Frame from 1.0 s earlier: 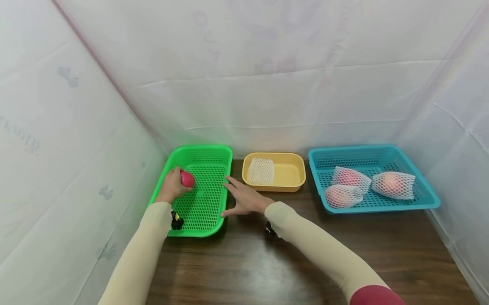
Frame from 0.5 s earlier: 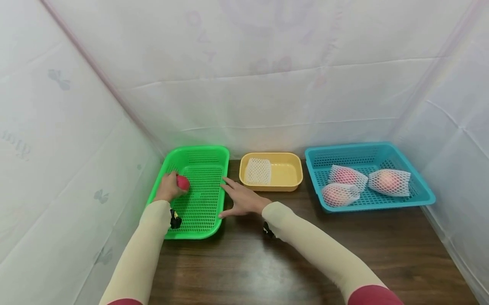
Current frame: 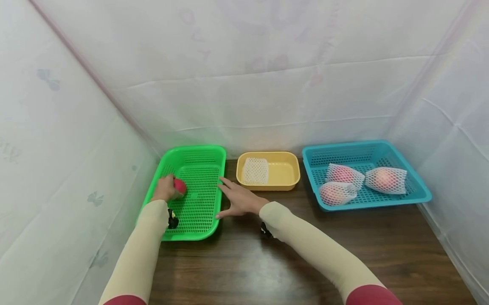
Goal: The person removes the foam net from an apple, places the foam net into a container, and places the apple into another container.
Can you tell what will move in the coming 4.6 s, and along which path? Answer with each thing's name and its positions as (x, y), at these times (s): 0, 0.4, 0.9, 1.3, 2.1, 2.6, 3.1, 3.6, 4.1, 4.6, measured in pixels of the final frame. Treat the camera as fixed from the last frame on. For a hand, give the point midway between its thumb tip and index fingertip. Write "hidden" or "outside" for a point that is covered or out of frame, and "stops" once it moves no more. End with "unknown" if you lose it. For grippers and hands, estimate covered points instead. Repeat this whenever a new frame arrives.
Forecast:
left hand: (171, 187) (171, 190) (172, 191) (171, 184) (182, 175) (193, 173) (202, 173) (207, 172) (217, 172) (232, 173)

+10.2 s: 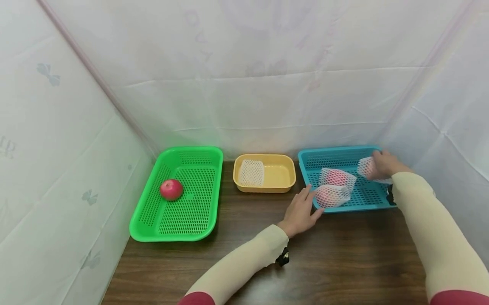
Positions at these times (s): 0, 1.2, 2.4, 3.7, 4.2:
red apple: (371, 168) (365, 162) (349, 165) (318, 173) (306, 176)
white foam net: (368, 168) (361, 162) (345, 164) (314, 172) (303, 176)
left hand: (314, 199) (305, 199) (284, 194) (257, 195) (251, 196)
right hand: (367, 166) (358, 162) (341, 165) (310, 172) (297, 175)

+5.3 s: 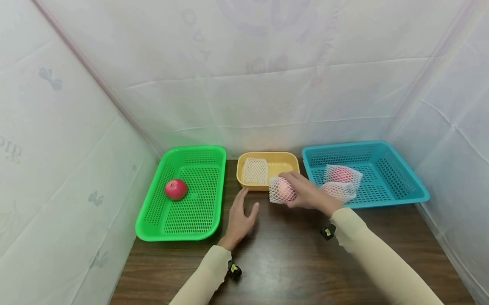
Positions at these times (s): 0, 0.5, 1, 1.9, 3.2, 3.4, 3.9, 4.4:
red apple: (285, 190) (276, 195) (269, 200) (267, 205) (266, 205) (266, 206) (266, 204) (264, 198)
white foam net: (281, 190) (272, 195) (265, 200) (263, 205) (262, 205) (262, 206) (263, 204) (264, 198)
left hand: (247, 196) (243, 195) (239, 194) (235, 195) (236, 198) (237, 199) (240, 202) (240, 202)
right hand: (276, 190) (267, 195) (260, 200) (258, 204) (257, 205) (257, 204) (260, 203) (265, 201)

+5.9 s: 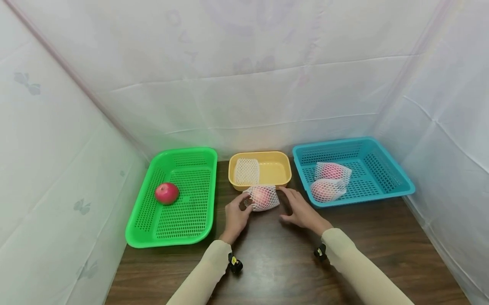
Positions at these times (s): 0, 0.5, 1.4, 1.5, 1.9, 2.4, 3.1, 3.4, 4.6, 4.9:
red apple: (261, 197) (261, 199) (260, 201) (260, 201) (261, 203) (258, 204) (249, 206) (245, 207) (243, 212) (244, 213)
white foam net: (263, 197) (265, 199) (266, 200) (266, 200) (267, 202) (263, 203) (257, 203) (256, 203) (258, 183) (260, 173)
left hand: (245, 200) (252, 200) (251, 204) (251, 204) (251, 206) (250, 206) (243, 208) (241, 208) stops
right hand: (274, 202) (275, 203) (273, 202) (272, 202) (268, 201) (267, 202) (265, 198) (265, 197) (263, 178) (264, 169)

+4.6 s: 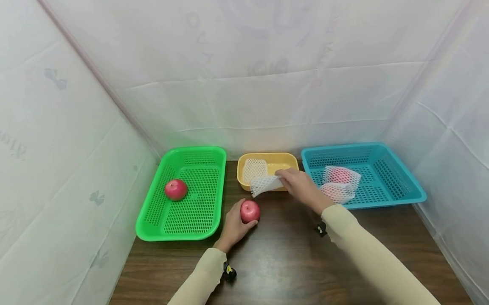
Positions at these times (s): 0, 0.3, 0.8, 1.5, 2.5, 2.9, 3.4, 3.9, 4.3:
white foam net: (266, 184) (268, 174) (274, 159) (276, 162) (278, 168) stops
right hand: (271, 179) (273, 170) (275, 163) (276, 163) (276, 178) (276, 182) (275, 176) stops

